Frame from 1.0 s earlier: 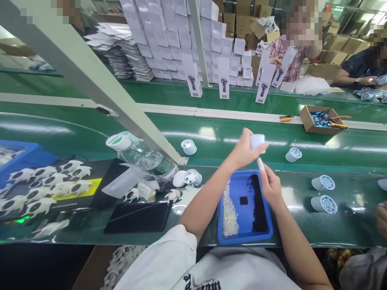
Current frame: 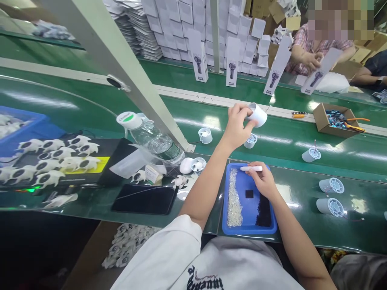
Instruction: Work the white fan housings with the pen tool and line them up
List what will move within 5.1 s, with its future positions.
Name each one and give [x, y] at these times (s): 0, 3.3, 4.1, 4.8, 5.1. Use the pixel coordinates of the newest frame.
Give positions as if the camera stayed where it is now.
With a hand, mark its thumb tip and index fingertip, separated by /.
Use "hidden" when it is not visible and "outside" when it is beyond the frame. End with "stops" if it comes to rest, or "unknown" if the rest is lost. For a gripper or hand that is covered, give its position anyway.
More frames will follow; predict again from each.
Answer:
white pen tool: [252, 168] [266, 177] [281, 163] [269, 166] [267, 172]
white fan housing: [258, 115] hidden [267, 140] [270, 144] [277, 154]
right hand: [249, 168]/[249, 166] [258, 176]/[260, 178] [283, 168]/[281, 160] [269, 168]/[265, 162] [263, 173]/[256, 169]

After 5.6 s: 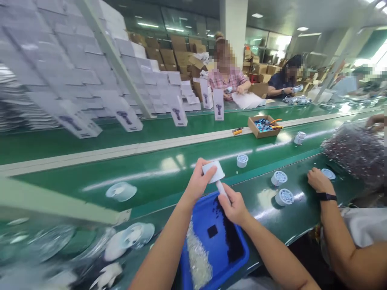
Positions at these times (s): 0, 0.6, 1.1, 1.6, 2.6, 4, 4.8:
white pen tool: [222, 190] [218, 194] [206, 201] [204, 202] [209, 205] [215, 197] [207, 221]
white fan housing: [213, 172] [236, 164] stops
white fan housing: hidden hidden [202, 154] [180, 150] [182, 156] [180, 156] [186, 156]
left hand: [215, 167]/[204, 168] [195, 181]/[200, 166] [199, 160]/[197, 160] [170, 153]/[163, 158] [173, 162]/[163, 165] [172, 163]/[164, 163] [172, 152]/[167, 156]
right hand: [216, 197]/[211, 191] [213, 196]/[217, 194] [204, 204]/[204, 201] [202, 206]/[203, 202] [207, 205]/[206, 206] [209, 197]/[213, 202] [202, 224]/[206, 224]

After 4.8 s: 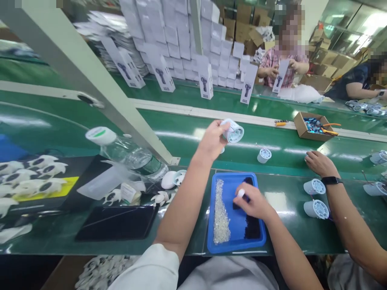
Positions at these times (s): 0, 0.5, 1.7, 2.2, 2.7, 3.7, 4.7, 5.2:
white pen tool: [239, 196] [265, 173] [253, 177] [255, 174] [257, 171] [247, 177] [241, 177] [244, 184]
white fan housing: [233, 131] [246, 148] [252, 160] [241, 144] [241, 149] stops
white fan housing: [222, 149] [222, 149] [222, 149] hidden hidden [226, 124] stops
left hand: [230, 123]/[226, 125] [255, 140]/[245, 144] [258, 145]/[247, 158] [249, 141]/[232, 136] [233, 152]/[233, 151] [220, 118]/[220, 122] [223, 114]/[221, 120] [226, 118]/[222, 122]
right hand: [236, 195]/[237, 197] [265, 177]/[267, 173] [251, 179]/[243, 178] [254, 175]/[251, 182] [253, 173]/[250, 179] [244, 177]/[243, 177] [239, 177]/[238, 176] [240, 180]/[243, 185]

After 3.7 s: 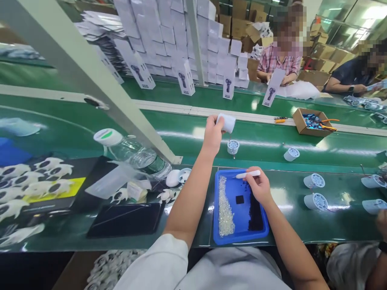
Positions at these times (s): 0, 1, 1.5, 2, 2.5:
white pen tool: [249, 174] [243, 174] [246, 181] [250, 179] [251, 191]
white fan housing: [227, 123] [228, 123] [227, 126] [229, 128] [239, 137]
left hand: [221, 117]/[221, 122] [224, 114]/[222, 120] [228, 117]/[223, 122] [231, 123]/[226, 124] [242, 132]/[238, 133]
right hand: [247, 174]/[245, 174] [241, 174]/[240, 174] [243, 177]/[245, 182] [246, 176]/[248, 181] [244, 188]/[246, 193]

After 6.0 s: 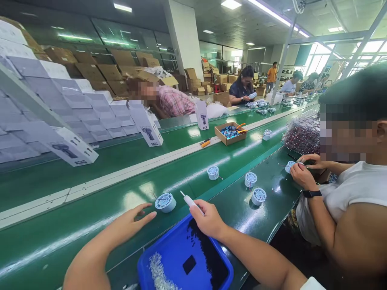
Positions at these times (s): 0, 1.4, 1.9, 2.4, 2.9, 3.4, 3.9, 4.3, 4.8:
white pen tool: [191, 203] [201, 195] [200, 197] [201, 200] [211, 193] [227, 209] [177, 231] [177, 250] [176, 256]
white fan housing: hidden hidden hidden outside outside outside [28, 241] [43, 242] outside
right hand: [189, 209]/[187, 213] [194, 201]/[195, 200] [193, 202]/[193, 200] [196, 204]/[195, 205] [208, 193]/[209, 194] [223, 211]/[224, 205] [172, 230]/[178, 228] [170, 255]/[178, 251] [170, 260]/[178, 256]

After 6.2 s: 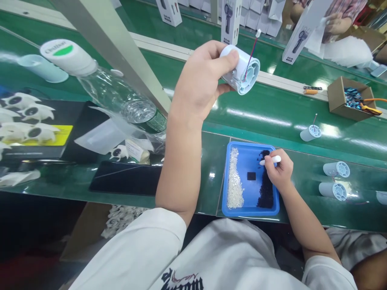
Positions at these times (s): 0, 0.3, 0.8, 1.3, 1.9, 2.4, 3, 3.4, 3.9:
white pen tool: [270, 160] [268, 162] [266, 158] [264, 187] [267, 171] [292, 147] [274, 148] [273, 146] [282, 141]
white fan housing: [241, 70] [245, 74] [249, 79] [247, 73] [255, 83] [270, 114] [279, 128] [281, 129] [250, 119]
left hand: [234, 54]/[236, 60] [242, 59]/[241, 66] [249, 61]/[245, 68] [246, 57]/[243, 65] [256, 73]/[254, 76] [275, 108]/[272, 111] [282, 109]/[270, 122] [290, 118]/[274, 126] [255, 126]/[254, 115]
right hand: [267, 155]/[268, 163] [264, 157]/[265, 162] [260, 156]/[264, 160] [257, 181]/[265, 192] [258, 166]/[269, 175] [295, 153]/[292, 147] [270, 152]/[265, 148] [273, 151]/[262, 151] [281, 145]/[271, 148]

